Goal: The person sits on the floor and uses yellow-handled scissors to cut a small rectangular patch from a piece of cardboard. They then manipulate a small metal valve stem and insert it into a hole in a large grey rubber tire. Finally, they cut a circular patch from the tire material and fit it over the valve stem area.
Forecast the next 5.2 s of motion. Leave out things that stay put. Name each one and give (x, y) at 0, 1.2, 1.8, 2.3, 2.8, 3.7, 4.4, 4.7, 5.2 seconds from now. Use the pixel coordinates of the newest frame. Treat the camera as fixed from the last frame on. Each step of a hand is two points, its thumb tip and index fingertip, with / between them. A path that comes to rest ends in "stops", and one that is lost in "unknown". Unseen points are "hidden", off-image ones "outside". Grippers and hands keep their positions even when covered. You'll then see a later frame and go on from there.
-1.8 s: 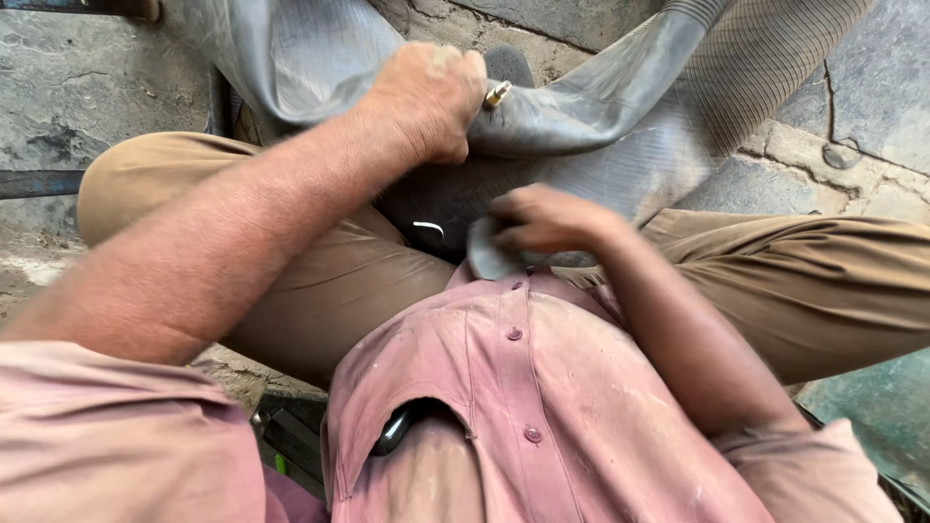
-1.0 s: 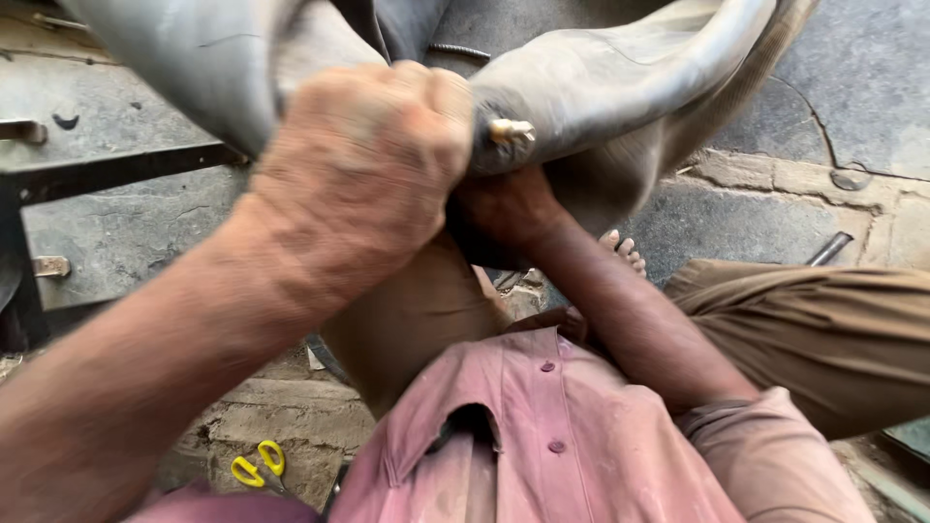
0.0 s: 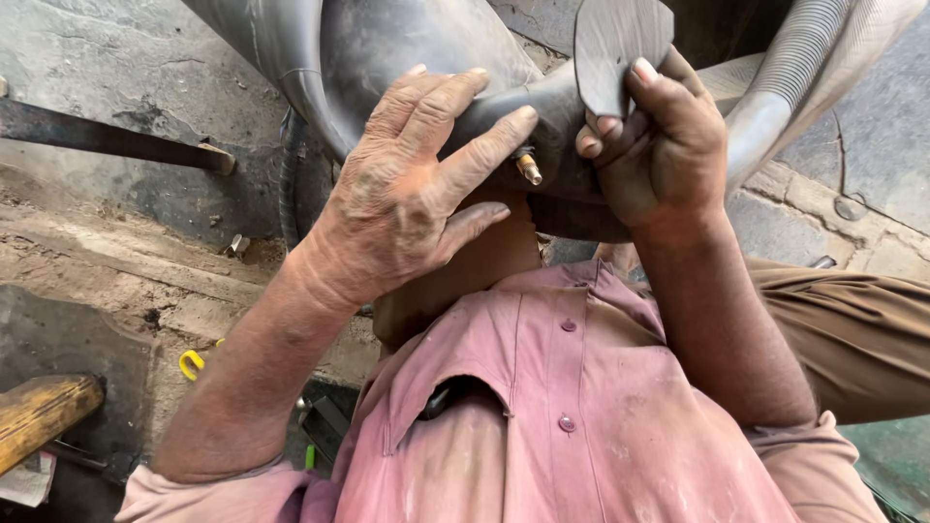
large grey rubber inner tube: (509, 94) (532, 99) (536, 96) (528, 97) (524, 91) (556, 69) (576, 62) (583, 66) (581, 57)
round grey rubber patch: (619, 51) (535, 175) (519, 145) (519, 138) (514, 138) (499, 108) (498, 93) (495, 112) (491, 85)
left hand: (498, 218)/(520, 113) (512, 190)/(498, 179) (504, 177)/(491, 164) (493, 154)/(469, 161) (490, 152)/(458, 151) (473, 112)/(449, 113) (481, 104)/(445, 101) (462, 178)/(447, 35) (436, 113)/(430, 72)
right hand: (649, 67)/(625, 52) (550, 175)/(547, 164) (527, 155)/(553, 155) (517, 150)/(554, 160) (516, 148)/(553, 153) (503, 123)/(538, 91) (497, 119)/(530, 128) (545, 111)/(554, 87) (553, 45)/(543, 17)

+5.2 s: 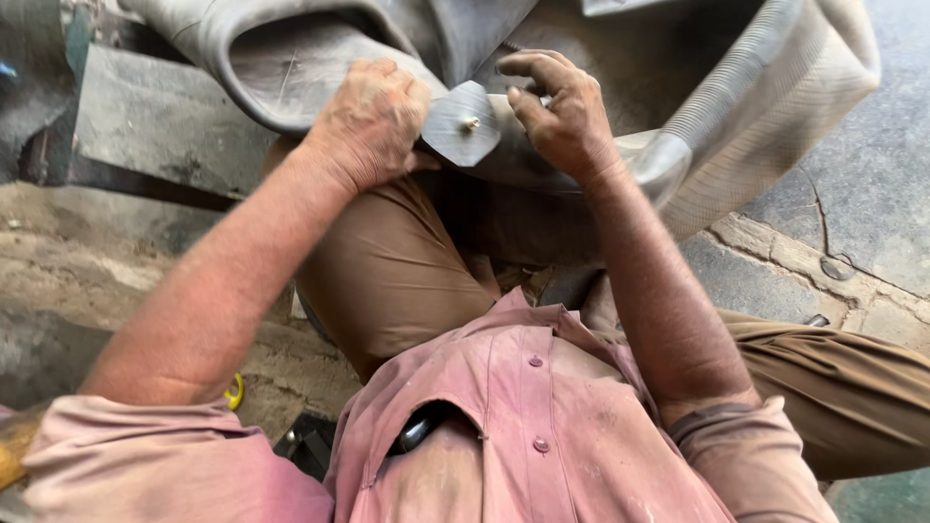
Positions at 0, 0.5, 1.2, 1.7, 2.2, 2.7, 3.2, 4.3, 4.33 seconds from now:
large grey rubber inner tube: (538, 102) (514, 96) (495, 1) (516, 63) (508, 79) (506, 102) (520, 115) (537, 100) (535, 103)
round grey rubber patch: (462, 125) (465, 124) (468, 102) (464, 120) (428, 104) (445, 116) (477, 86) (539, 173) (534, 174)
left hand: (415, 149)/(409, 113) (469, 162)/(430, 116) (471, 118)/(442, 146) (471, 137)/(428, 140) (425, 135)/(404, 141) (411, 145)/(406, 64) (422, 93)/(424, 71) (512, 215)/(513, 150) (508, 214)/(509, 151)
right hand: (509, 91)/(500, 69) (469, 105)/(474, 97) (471, 103)/(483, 95) (518, 127)/(532, 109) (437, 78)/(442, 51) (497, 108)/(515, 100) (511, 233)/(528, 223) (556, 160)/(552, 119) (555, 168)/(551, 124)

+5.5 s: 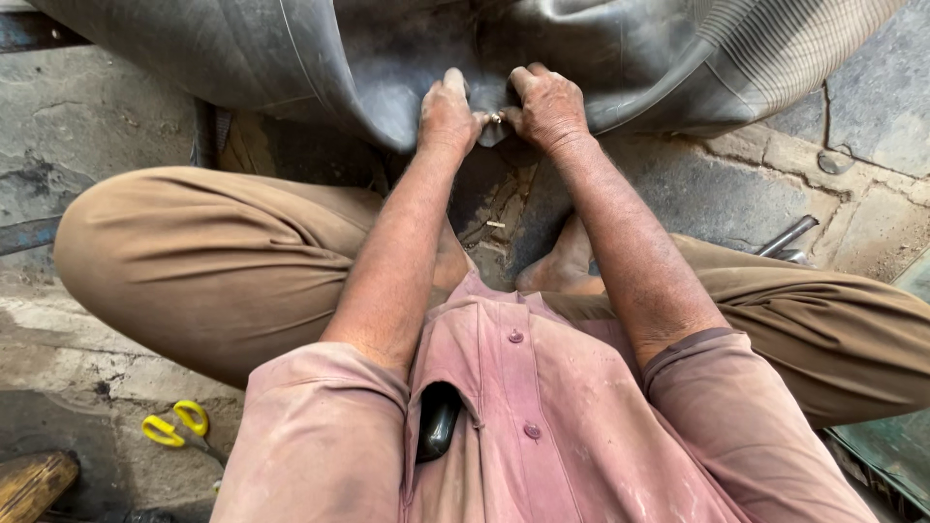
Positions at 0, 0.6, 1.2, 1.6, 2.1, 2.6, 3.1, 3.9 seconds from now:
large grey rubber inner tube: (487, 51) (476, 56) (473, 41) (469, 62) (473, 41) (478, 48) (487, 71) (498, 73)
round grey rubber patch: (493, 128) (492, 131) (492, 140) (493, 152) (494, 169) (496, 187) (530, 159) (542, 143)
left hand: (490, 115)/(462, 90) (476, 122)/(461, 96) (490, 122)/(468, 103) (484, 118)/(467, 101) (477, 125)/(468, 110) (491, 166)/(479, 153) (506, 157)/(498, 152) (529, 162)/(539, 138)
right hand: (503, 112)/(517, 81) (501, 122)/(519, 83) (501, 112)/(517, 68) (508, 117)/(514, 92) (490, 131)/(502, 123) (504, 171)/(525, 180) (537, 161)/(565, 137) (550, 183)/(548, 148)

